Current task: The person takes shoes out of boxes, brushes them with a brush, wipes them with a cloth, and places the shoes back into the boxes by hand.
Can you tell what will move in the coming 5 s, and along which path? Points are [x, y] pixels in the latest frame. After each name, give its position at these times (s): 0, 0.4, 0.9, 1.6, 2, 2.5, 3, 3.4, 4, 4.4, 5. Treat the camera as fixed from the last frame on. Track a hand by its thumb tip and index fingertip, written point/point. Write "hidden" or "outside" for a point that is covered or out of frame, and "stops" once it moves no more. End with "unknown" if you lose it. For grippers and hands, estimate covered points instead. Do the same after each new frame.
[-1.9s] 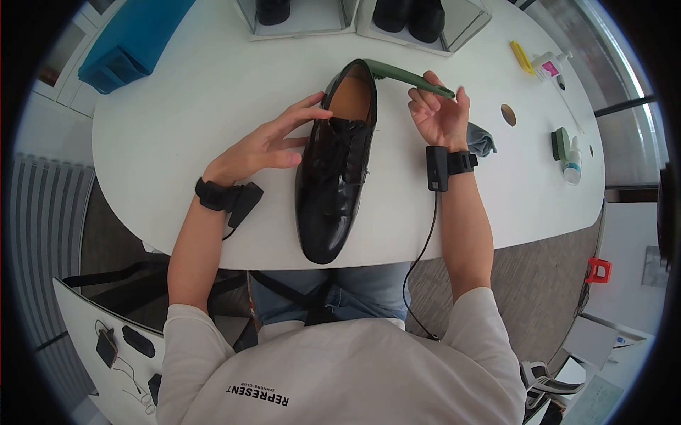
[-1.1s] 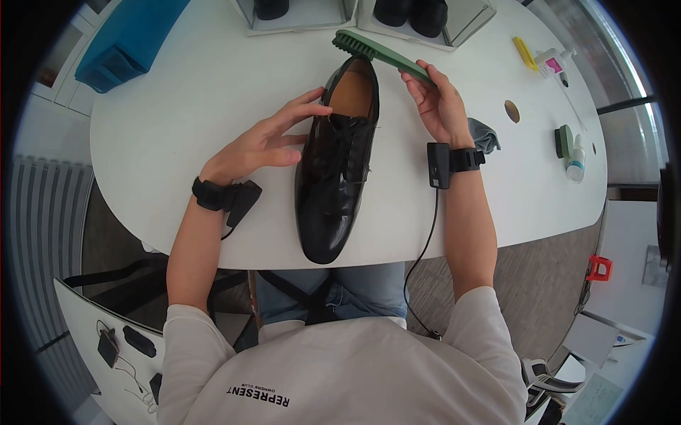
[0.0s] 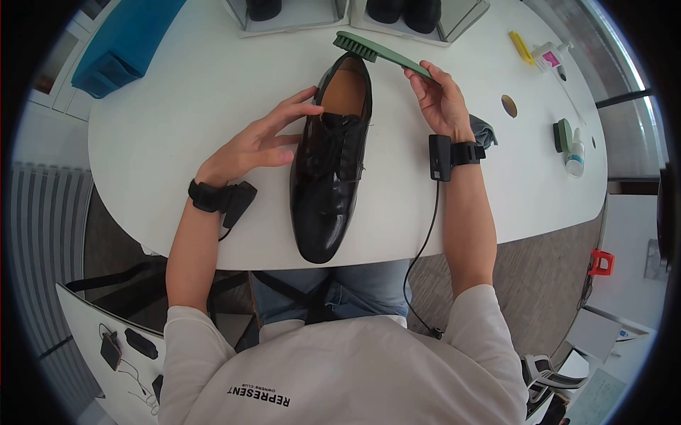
black leather dress shoe: [330, 158] [330, 159] [331, 158] [331, 158] [332, 157] [329, 158] [331, 158] [330, 159] [330, 158] [323, 155] [305, 153]
green long-handled brush: [385, 54] [386, 55] [386, 57] [386, 62] [383, 73] [379, 57] [380, 71] [380, 56] [383, 74] [381, 53] [377, 74]
right hand: [433, 66]/[419, 63] [431, 68]/[417, 67] [430, 68]/[415, 65] [426, 70]/[413, 70] [418, 71]/[406, 72] [423, 67]/[407, 66] [416, 72]/[403, 71] [424, 68]/[409, 65] [420, 72]/[407, 72] [430, 66]/[413, 63] [417, 74]/[405, 74]

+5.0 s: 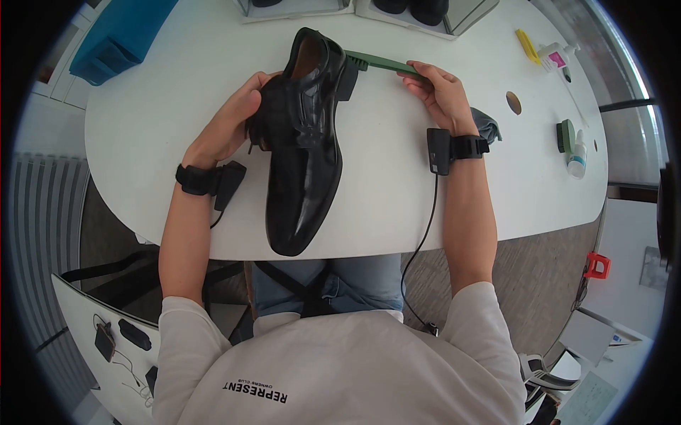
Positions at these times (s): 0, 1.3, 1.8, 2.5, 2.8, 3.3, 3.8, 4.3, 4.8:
green long-handled brush: [381, 63] [379, 41] [375, 61] [376, 50] [375, 60] [369, 58] [371, 59] [416, 35] [411, 46]
left hand: [261, 92]/[284, 94] [265, 98]/[292, 81] [256, 92]/[283, 82] [255, 90]/[280, 83] [255, 90]/[282, 81] [263, 89]/[287, 81] [262, 90]/[286, 84] [264, 88]/[288, 81] [265, 90]/[289, 79]
right hand: [422, 64]/[410, 64] [427, 53]/[408, 50] [411, 65]/[399, 63] [416, 60]/[402, 59] [411, 64]/[400, 62] [411, 62]/[398, 62] [412, 64]/[398, 62] [446, 55]/[438, 52] [449, 55]/[446, 48]

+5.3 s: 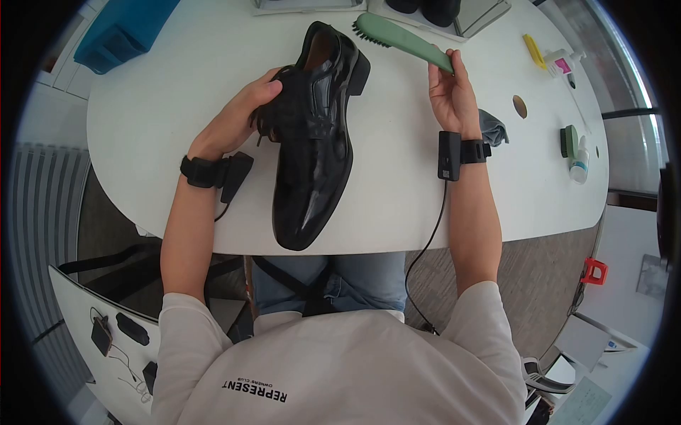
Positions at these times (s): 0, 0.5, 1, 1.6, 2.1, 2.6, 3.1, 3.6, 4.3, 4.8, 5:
green long-handled brush: [408, 41] [401, 49] [390, 65] [362, 91] [393, 50] [380, 69] [359, 115] [380, 71] [371, 115] [403, 52] [407, 49]
left hand: [279, 80]/[303, 74] [275, 74]/[297, 80] [275, 70]/[298, 75] [270, 76]/[291, 82] [269, 74]/[289, 91] [271, 72]/[294, 79] [276, 70]/[297, 73] [274, 66]/[296, 71] [278, 68]/[299, 71] [276, 71]/[300, 79] [275, 73]/[296, 84]
right hand: [460, 54]/[450, 54] [449, 57]/[438, 53] [443, 59]/[432, 58] [419, 65]/[403, 66] [444, 57]/[433, 55] [437, 57]/[425, 56] [410, 70]/[394, 76] [432, 59]/[419, 60] [412, 66]/[400, 72] [450, 57]/[441, 57] [455, 60]/[445, 59]

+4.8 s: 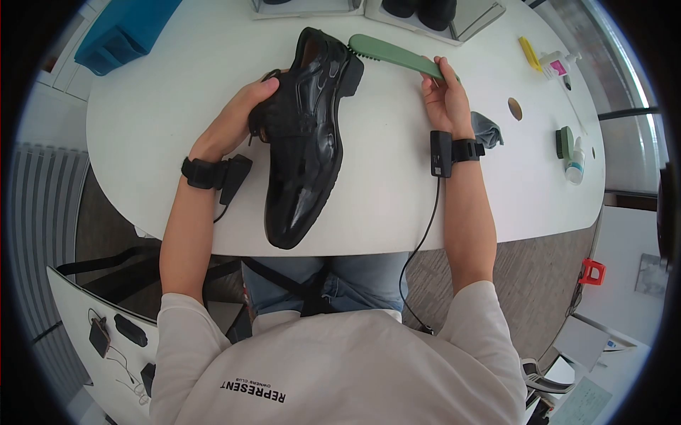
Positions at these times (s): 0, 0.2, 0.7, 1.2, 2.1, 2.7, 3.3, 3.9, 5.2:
black leather dress shoe: [304, 135] [305, 136] [306, 136] [305, 136] [305, 136] [306, 135] [306, 135] [322, 141] [315, 132]
green long-handled brush: [399, 56] [403, 53] [402, 66] [410, 66] [413, 59] [409, 68] [415, 70] [421, 65] [421, 88]
left hand: [275, 75]/[298, 83] [274, 77]/[294, 88] [275, 76]/[296, 79] [275, 72]/[297, 78] [275, 75]/[297, 79] [276, 70]/[297, 75] [278, 73]/[298, 79] [290, 113]/[304, 81] [287, 111]/[292, 87]
right hand: [445, 61]/[436, 60] [450, 63]/[440, 63] [445, 62]/[436, 63] [452, 63]/[444, 63] [460, 63]/[450, 64] [454, 61]/[444, 65] [457, 63]/[451, 66] [463, 61]/[454, 65] [413, 115]/[413, 103]

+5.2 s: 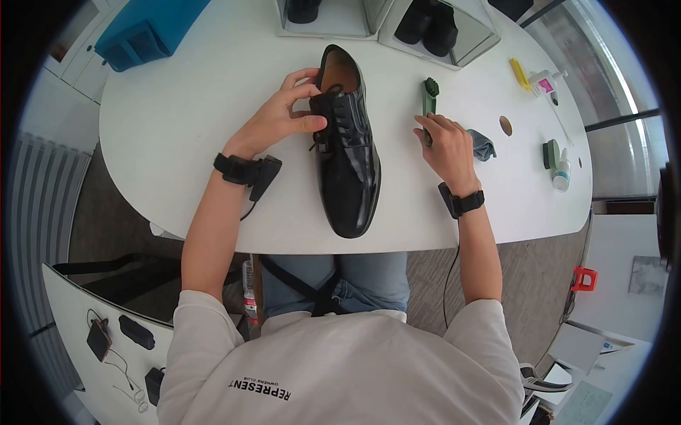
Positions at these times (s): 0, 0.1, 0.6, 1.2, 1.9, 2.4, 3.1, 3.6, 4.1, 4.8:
black leather dress shoe: [346, 141] [346, 141] [344, 142] [326, 138] [349, 146] [349, 154] [342, 147] [337, 154] [341, 155] [335, 149]
green long-handled brush: [429, 108] [428, 109] [424, 120] [427, 128] [436, 73] [406, 92] [407, 92] [412, 90] [400, 93] [401, 92]
left hand: [326, 121]/[326, 101] [324, 119]/[325, 101] [319, 110]/[326, 101] [287, 100]/[309, 84] [331, 96]/[343, 105] [333, 98]/[342, 105] [321, 98]/[345, 105] [319, 99]/[337, 111] [323, 100]/[338, 112] [310, 95]/[330, 103]
right hand: [422, 131]/[422, 121] [422, 130]/[422, 120] [419, 149]/[417, 137] [429, 165]/[424, 152] [444, 104]/[443, 108] [426, 104]/[419, 107] [423, 106]/[415, 112] [430, 105]/[421, 110] [424, 110]/[410, 105] [430, 106]/[415, 101]

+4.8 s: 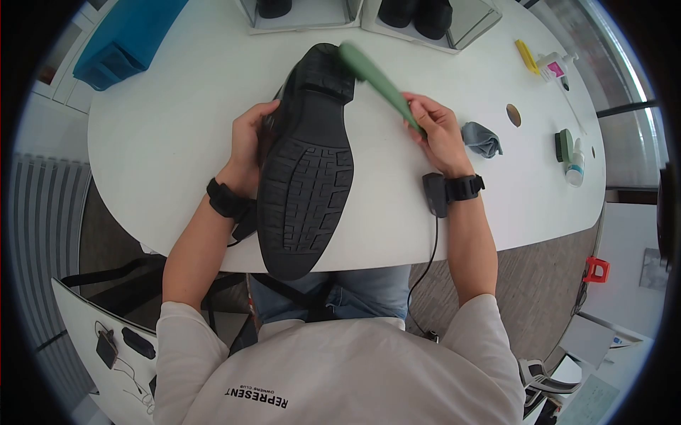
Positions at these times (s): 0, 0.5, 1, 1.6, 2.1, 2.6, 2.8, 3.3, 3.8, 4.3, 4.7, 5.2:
black leather dress shoe: [308, 159] [305, 158] [314, 161] [317, 162] [315, 161] [314, 162] [311, 163] [311, 164] [308, 164] [303, 165] [297, 161] [292, 160]
green long-handled brush: [384, 85] [385, 80] [371, 93] [391, 75] [370, 78] [400, 67] [416, 59] [379, 80] [365, 88] [376, 81] [385, 75] [379, 76]
left hand: [274, 101]/[299, 107] [272, 101]/[296, 103] [285, 104]/[307, 111] [284, 101]/[306, 107] [282, 101]/[304, 107] [283, 105]/[305, 112] [278, 103]/[302, 111] [280, 105]/[303, 114] [283, 102]/[307, 111] [276, 100]/[299, 108] [269, 102]/[292, 105] [265, 98]/[283, 100]
right hand: [419, 100]/[402, 95] [414, 104]/[398, 101] [408, 105]/[392, 102] [407, 100]/[390, 100] [399, 109]/[386, 106] [417, 97]/[401, 106] [437, 93]/[414, 93] [419, 100]/[401, 117] [420, 99]/[402, 120] [415, 99]/[405, 124] [413, 103]/[403, 127] [425, 92]/[410, 115]

